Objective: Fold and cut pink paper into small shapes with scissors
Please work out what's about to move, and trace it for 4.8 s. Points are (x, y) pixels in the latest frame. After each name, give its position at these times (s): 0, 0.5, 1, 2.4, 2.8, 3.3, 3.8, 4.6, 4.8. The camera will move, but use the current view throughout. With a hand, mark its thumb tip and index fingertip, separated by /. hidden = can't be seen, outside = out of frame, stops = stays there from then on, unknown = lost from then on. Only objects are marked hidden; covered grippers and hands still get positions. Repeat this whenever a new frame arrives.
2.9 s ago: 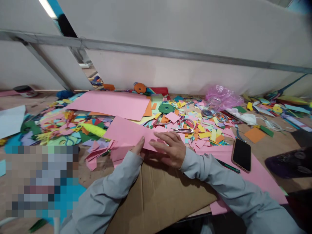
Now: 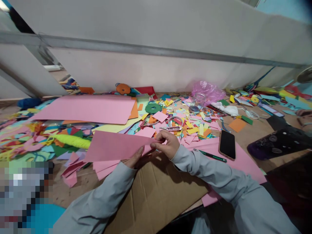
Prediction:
pink paper sheet folded into a triangle: (121, 146) (118, 152) (112, 152) (110, 147) (115, 141) (128, 130) (146, 136) (150, 138) (149, 138)
right hand: (151, 144)/(159, 144) (149, 145)/(157, 144) (149, 145)/(156, 143) (151, 144)/(155, 144) (151, 145)/(154, 146) (149, 147)/(157, 145) (149, 149)/(154, 144) (148, 149)/(147, 143) (147, 150)/(147, 144)

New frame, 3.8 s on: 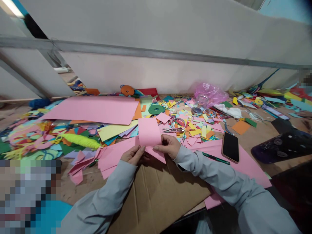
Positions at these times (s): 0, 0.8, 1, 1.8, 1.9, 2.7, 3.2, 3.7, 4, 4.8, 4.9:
pink paper sheet folded into a triangle: (150, 136) (153, 139) (152, 139) (140, 136) (133, 136) (159, 146) (158, 152) (159, 153) (158, 147) (158, 146) (161, 147)
left hand: (148, 145)/(147, 153) (149, 146)/(145, 154) (149, 147)/(147, 153) (135, 141)/(135, 143) (131, 139)/(132, 143) (150, 150)/(145, 161) (149, 150)/(148, 158) (149, 150)/(147, 159) (147, 147)/(145, 155) (147, 148)/(146, 155) (151, 150)/(148, 159)
right hand: (153, 149)/(158, 144) (151, 150)/(151, 143) (151, 151)/(150, 144) (150, 156)/(156, 156) (151, 156)/(157, 155) (156, 148)/(154, 140) (157, 147)/(157, 146) (157, 148)/(157, 149) (157, 143)/(155, 139) (154, 152)/(155, 143) (155, 150)/(154, 140)

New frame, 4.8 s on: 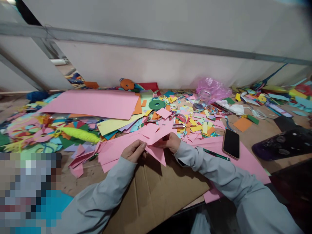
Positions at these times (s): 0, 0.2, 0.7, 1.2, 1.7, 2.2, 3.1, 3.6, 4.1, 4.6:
pink paper sheet folded into a triangle: (158, 142) (162, 143) (160, 139) (161, 133) (162, 131) (160, 135) (158, 157) (150, 130) (153, 128) (158, 135)
left hand: (147, 143)/(146, 150) (151, 145)/(148, 154) (147, 143)/(145, 152) (148, 143)/(148, 151) (150, 143)/(149, 151) (149, 145)/(144, 154) (153, 155)/(147, 163) (142, 140)/(137, 150) (148, 143)/(145, 152) (149, 145)/(148, 150)
right hand: (154, 147)/(155, 138) (155, 145)/(154, 135) (162, 134)/(160, 130) (156, 138)/(155, 133) (155, 140)/(154, 133) (155, 140)/(154, 136) (156, 147)/(158, 145) (168, 120)/(168, 120) (154, 139)/(158, 141) (155, 140)/(155, 138)

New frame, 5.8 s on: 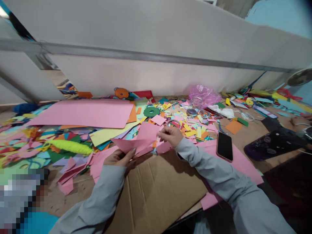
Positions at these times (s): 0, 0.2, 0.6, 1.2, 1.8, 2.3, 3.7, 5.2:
pink paper sheet folded into a triangle: (136, 144) (131, 142) (133, 142) (130, 140) (128, 140) (132, 141) (133, 142) (137, 144)
small metal scissors: (166, 133) (168, 132) (167, 129) (161, 135) (158, 135) (157, 139) (157, 139) (155, 143)
right hand: (157, 133)/(160, 137) (170, 131)/(167, 128) (171, 130)/(166, 128) (164, 137)/(160, 137) (160, 138)/(156, 140) (157, 137)/(158, 145) (156, 139)/(158, 145) (154, 141)/(154, 147)

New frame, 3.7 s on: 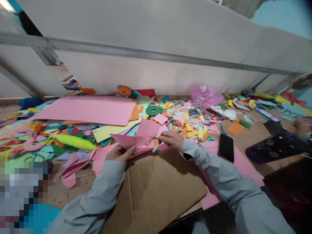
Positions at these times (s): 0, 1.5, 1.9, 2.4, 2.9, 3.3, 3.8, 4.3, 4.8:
pink paper sheet folded into a triangle: (135, 140) (139, 142) (139, 142) (141, 143) (142, 144) (136, 141) (139, 142) (136, 141) (152, 146)
small metal scissors: (159, 138) (157, 141) (156, 142) (156, 142) (155, 143) (163, 130) (164, 132) stops
small pink rectangular paper offcut: hidden hidden hidden hidden hidden (152, 129) (146, 125) stops
left hand: (138, 147)/(133, 145) (141, 148)/(136, 147) (142, 148)/(137, 147) (143, 149)/(139, 149) (145, 151)/(141, 149) (140, 147)/(136, 145) (146, 148)/(141, 146) (143, 148)/(138, 146) (142, 148)/(142, 138)
right hand: (158, 137)/(159, 144) (156, 139)/(155, 146) (156, 140)/(157, 146) (155, 141)/(162, 149) (154, 141)/(161, 149) (162, 133)/(162, 132) (148, 146)/(149, 144) (165, 124)/(165, 129) (156, 146)/(151, 148)

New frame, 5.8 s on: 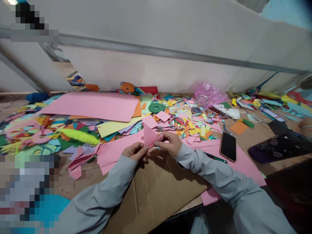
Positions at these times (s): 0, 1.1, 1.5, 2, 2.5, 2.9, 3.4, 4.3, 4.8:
pink paper sheet folded into a triangle: (150, 136) (152, 137) (155, 135) (153, 136) (152, 137) (150, 137) (156, 138) (156, 144) (155, 144)
right hand: (154, 143)/(156, 144) (153, 146)/(156, 138) (155, 138)/(162, 139) (152, 142)/(160, 142) (151, 148)/(158, 143) (158, 139)/(158, 131) (156, 143)/(157, 140) (155, 147)/(154, 144) (155, 147)/(153, 141)

